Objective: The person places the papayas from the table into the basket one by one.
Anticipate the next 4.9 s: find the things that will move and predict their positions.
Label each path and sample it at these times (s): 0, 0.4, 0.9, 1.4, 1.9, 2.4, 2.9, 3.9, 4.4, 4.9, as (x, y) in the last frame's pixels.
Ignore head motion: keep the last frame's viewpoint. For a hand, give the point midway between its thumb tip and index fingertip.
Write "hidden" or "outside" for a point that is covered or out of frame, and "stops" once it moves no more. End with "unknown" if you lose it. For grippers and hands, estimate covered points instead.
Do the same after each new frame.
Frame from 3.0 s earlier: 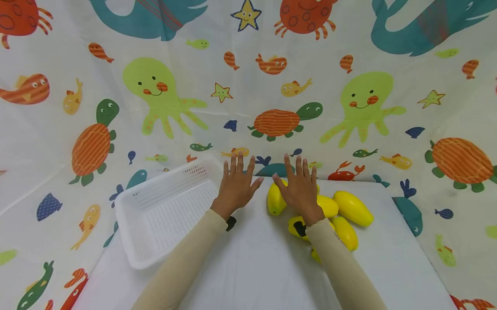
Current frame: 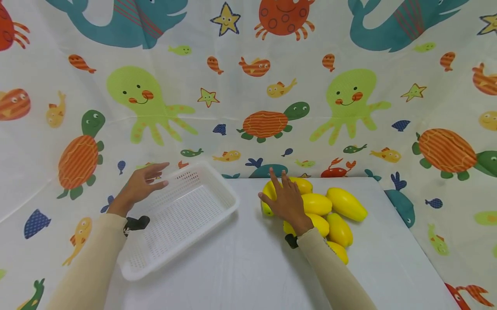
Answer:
white plastic basket: (171, 218) (171, 218) (171, 218) (171, 218) (171, 218) (174, 222) (176, 228) (182, 239) (188, 241) (188, 244)
left hand: (162, 174) (157, 177) (155, 179) (155, 182) (154, 183) (154, 187) (156, 192) (159, 202) (160, 207) (159, 210)
right hand: (261, 182) (261, 182) (259, 185) (261, 188) (262, 189) (262, 191) (262, 196) (262, 199) (263, 198) (263, 191)

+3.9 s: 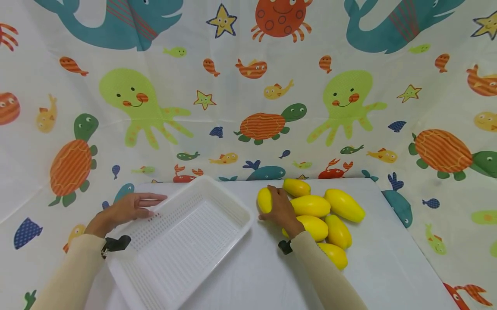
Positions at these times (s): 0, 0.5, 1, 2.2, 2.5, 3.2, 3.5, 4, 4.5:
white plastic basket: (179, 245) (185, 247) (185, 250) stops
yellow papaya: (266, 201) (267, 201) (266, 195) (244, 193) (238, 198) (224, 207) (218, 212) (209, 223) (202, 237)
left hand: (155, 207) (156, 212) (155, 215) stops
right hand: (260, 201) (261, 201) (261, 194) (237, 194) (230, 199) (216, 208) (209, 213) (201, 224) (192, 239)

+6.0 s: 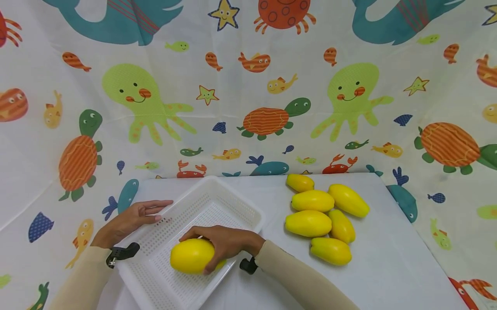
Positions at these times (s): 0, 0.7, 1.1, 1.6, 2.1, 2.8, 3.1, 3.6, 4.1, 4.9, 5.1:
right hand: (186, 259) (186, 262) (188, 266) (188, 261) (184, 251) (188, 243) (194, 239) (207, 228) (223, 217) (231, 214) (231, 214)

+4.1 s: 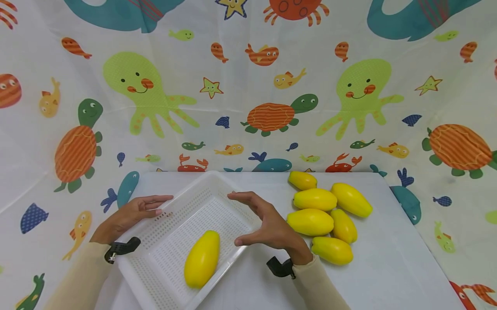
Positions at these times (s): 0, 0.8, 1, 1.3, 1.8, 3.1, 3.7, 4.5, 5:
white plastic basket: (192, 242) (194, 244) (194, 244) (196, 245) (197, 246) (206, 250) stops
left hand: (160, 206) (162, 208) (162, 209) (162, 209) (161, 211) (166, 219) (166, 222) (166, 222) (170, 219)
right hand: (226, 217) (235, 214) (235, 215) (237, 214) (240, 213) (251, 208) (272, 205) (294, 211) (301, 216)

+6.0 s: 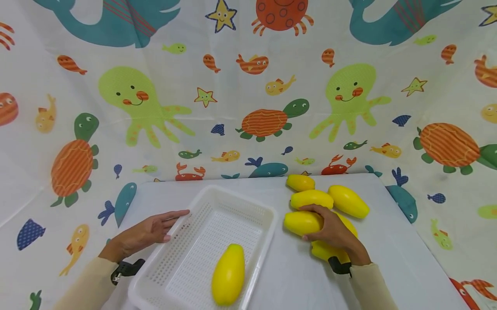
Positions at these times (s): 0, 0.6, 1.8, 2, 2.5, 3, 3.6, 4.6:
yellow papaya: (305, 224) (301, 226) (304, 224) (305, 223) (306, 219) (303, 213) (287, 211) (248, 214)
right hand: (297, 223) (294, 226) (297, 222) (298, 220) (300, 218) (297, 212) (282, 209) (243, 214)

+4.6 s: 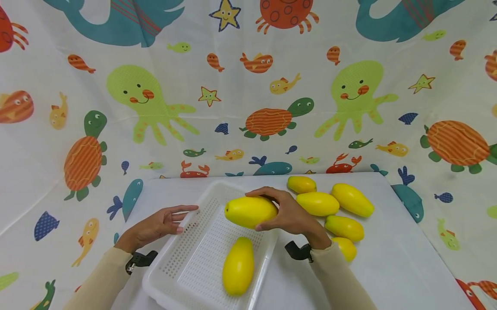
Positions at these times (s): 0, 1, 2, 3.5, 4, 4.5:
yellow papaya: (252, 212) (224, 229) (213, 244) (203, 260) (205, 264) (203, 266)
right hand: (246, 212) (218, 231) (206, 246) (197, 262) (199, 265) (195, 258)

